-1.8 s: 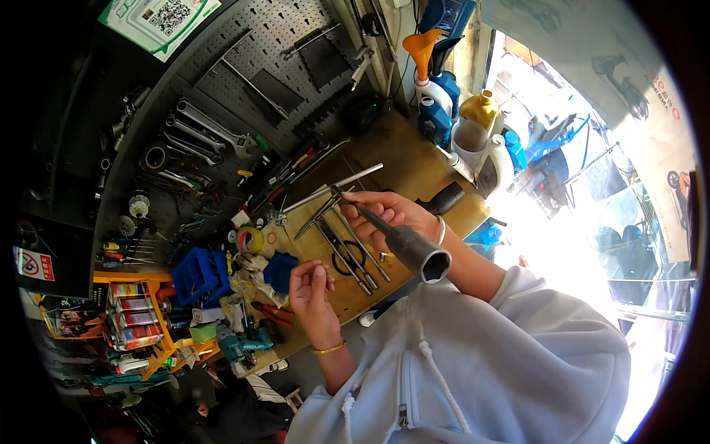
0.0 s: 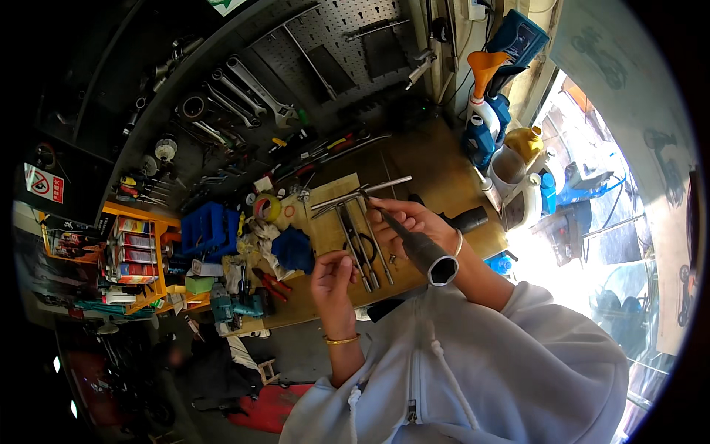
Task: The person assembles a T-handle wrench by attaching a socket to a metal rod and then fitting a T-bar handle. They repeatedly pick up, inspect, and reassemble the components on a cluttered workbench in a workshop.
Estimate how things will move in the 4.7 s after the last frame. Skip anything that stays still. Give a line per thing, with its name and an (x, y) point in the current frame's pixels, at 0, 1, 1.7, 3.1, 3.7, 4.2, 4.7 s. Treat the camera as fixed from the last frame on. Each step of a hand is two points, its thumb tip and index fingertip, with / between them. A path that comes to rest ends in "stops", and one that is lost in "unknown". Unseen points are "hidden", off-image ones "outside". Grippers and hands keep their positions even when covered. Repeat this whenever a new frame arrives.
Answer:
chrome T-handle socket wrench with large socket: (393, 224) (392, 188) (377, 242) (328, 240) (323, 231) (326, 221) (341, 214)
left hand: (346, 259)/(343, 254) (304, 251)/(310, 249) (388, 255)/(360, 224) (299, 233)/(308, 231) (285, 196)/(297, 201) (296, 180)/(307, 185) (328, 177)/(332, 169)
right hand: (381, 196)/(381, 211) (376, 201)/(379, 211) (376, 237)/(371, 226) (373, 260)/(373, 221) (366, 228)/(360, 221) (345, 243)/(342, 232) (356, 244)/(348, 244)

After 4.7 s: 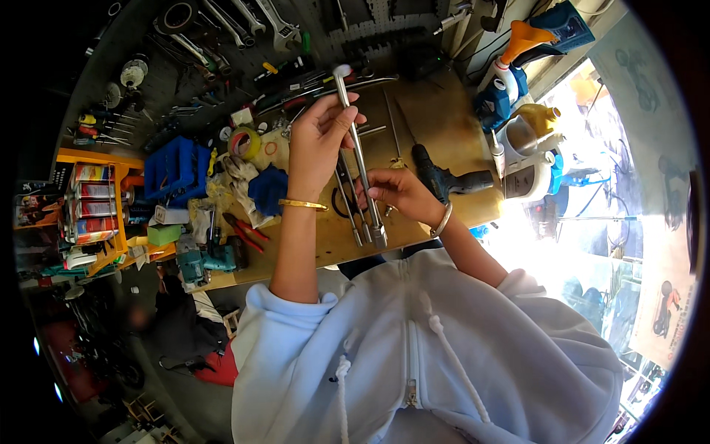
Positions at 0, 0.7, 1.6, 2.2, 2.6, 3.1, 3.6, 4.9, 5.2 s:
chrome T-handle socket wrench with large socket: (358, 155) (390, 192) (415, 180) (396, 168) (401, 155) (389, 145) (392, 149) (391, 162) (385, 162)
left hand: (353, 107)/(356, 98) (359, 121)/(363, 133) (394, 134)/(399, 148) (369, 108)/(377, 102) (388, 106)/(394, 91) (384, 116)/(371, 96) (380, 124)/(385, 104) (398, 146)/(401, 135) (403, 141)/(384, 145)
right hand: (368, 193)/(358, 192) (401, 181)/(382, 179) (431, 175)/(422, 171) (408, 200)/(400, 198) (403, 194)/(414, 185) (401, 186)/(412, 171) (390, 166)/(392, 140) (388, 166)/(387, 154) (383, 167)/(377, 148)

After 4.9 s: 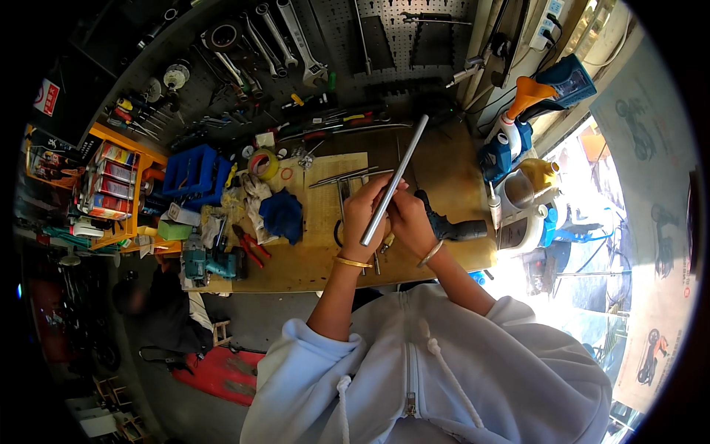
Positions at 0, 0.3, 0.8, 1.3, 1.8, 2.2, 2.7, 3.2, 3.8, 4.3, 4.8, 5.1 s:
chrome T-handle socket wrench with large socket: (387, 201) (381, 200) (377, 205) (376, 211) (371, 219) (370, 221) (345, 221) (357, 225) (362, 222) (370, 224) (354, 224) (352, 223)
left hand: (394, 188)/(398, 178) (397, 184)/(381, 185) (385, 194)/(386, 182) (389, 197)/(370, 199) (376, 214)/(377, 195) (378, 210)/(362, 211) (356, 222)/(342, 194) (356, 218)/(348, 215) (362, 222)/(365, 209) (377, 214)/(356, 218) (354, 224)/(357, 210) (351, 220)/(344, 212)
right hand: (385, 205)/(385, 194) (380, 205)/(377, 187) (378, 213)/(375, 201) (378, 218)/(371, 202) (375, 229)/(370, 216) (371, 229)/(363, 217) (361, 236)/(350, 222) (358, 235)/(350, 220) (369, 236)/(362, 223) (367, 235)/(364, 224) (360, 236)/(356, 225) (352, 236)/(346, 221)

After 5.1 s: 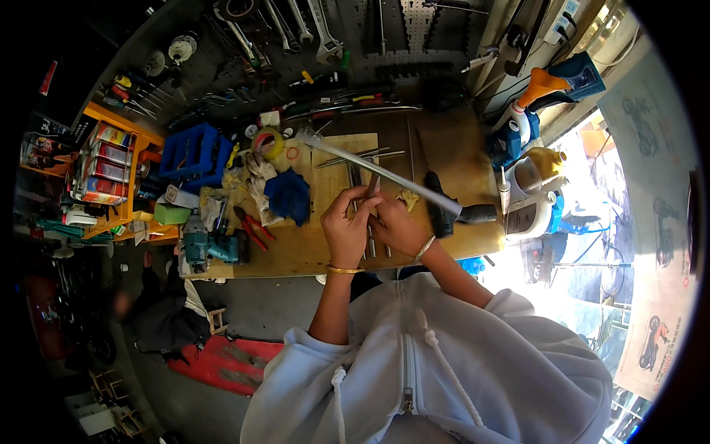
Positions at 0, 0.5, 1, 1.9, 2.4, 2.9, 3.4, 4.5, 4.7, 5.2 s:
chrome T-handle socket wrench with large socket: (372, 201) (364, 199) (370, 196) (364, 200) (383, 165) (394, 69) (381, 18) (387, 9) (388, 9) (383, 6)
left hand: (373, 198)/(365, 190) (375, 193)/(360, 192) (370, 198)/(369, 190) (368, 203)/(365, 196) (355, 202)/(353, 194) (350, 213)/(350, 220) (341, 215)/(344, 218) (328, 217)/(331, 221) stops
right hand: (370, 216)/(364, 200) (373, 210)/(369, 205) (369, 213)/(368, 202) (368, 216)/(369, 206) (382, 180)/(391, 177) (394, 89)/(407, 91) (388, 32)/(400, 35) (394, 20)/(402, 24) (394, 19)/(403, 22) (389, 16)/(398, 15)

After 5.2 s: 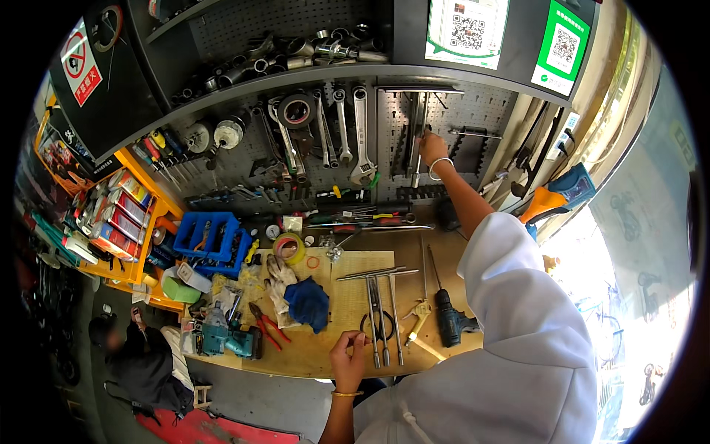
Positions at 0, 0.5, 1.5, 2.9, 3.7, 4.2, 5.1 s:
chrome T-handle socket wrench with large socket: (422, 139) (425, 158) stops
darker steel T-handle socket wrench with slim socket: (372, 320) (372, 320) (372, 320) (399, 304) (431, 344) (409, 362) (427, 343)
left hand: (362, 335)/(364, 337) (360, 337)/(362, 339) (366, 352)/(361, 343) (398, 337)/(393, 334) (411, 359)/(410, 348) (397, 356)/(399, 346) (390, 362)/(384, 353)
right hand: (417, 140)/(424, 138) (428, 152)/(436, 147) (442, 333)/(442, 323) (429, 338)/(427, 328) (415, 351)/(422, 347) (403, 357)/(406, 350) (407, 349)/(406, 348)

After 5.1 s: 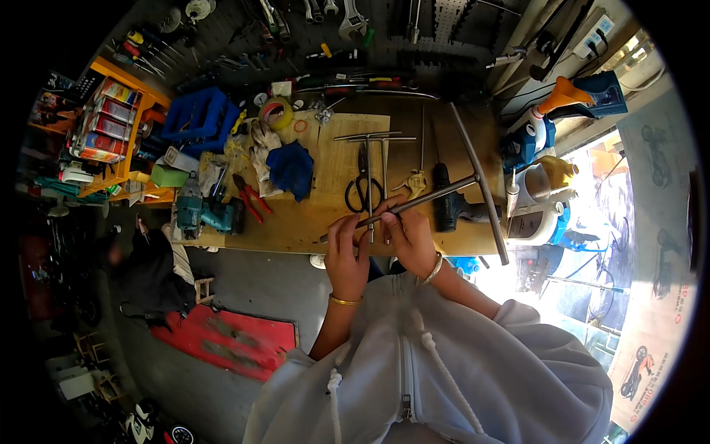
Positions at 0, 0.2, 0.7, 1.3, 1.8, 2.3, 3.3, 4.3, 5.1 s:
darker steel T-handle socket wrench with slim socket: (403, 206) (406, 201) (409, 200) (410, 200) (403, 200) (407, 198) (416, 189) (407, 206) (400, 210)
left hand: (365, 232)/(357, 219) (360, 230)/(361, 213) (369, 229)/(367, 222) (371, 225)/(371, 211) (373, 224)/(371, 220) (370, 220)/(349, 198) (297, 234)/(287, 223) (373, 239)/(365, 224) (362, 246)/(358, 237)
right hand: (383, 216)/(382, 214) (389, 210)/(386, 209) (374, 219)/(382, 207) (385, 211)/(387, 211) (378, 218)/(387, 206) (388, 209)/(386, 207) (420, 182)/(410, 191) (392, 211)/(396, 215) (394, 209)/(390, 213)

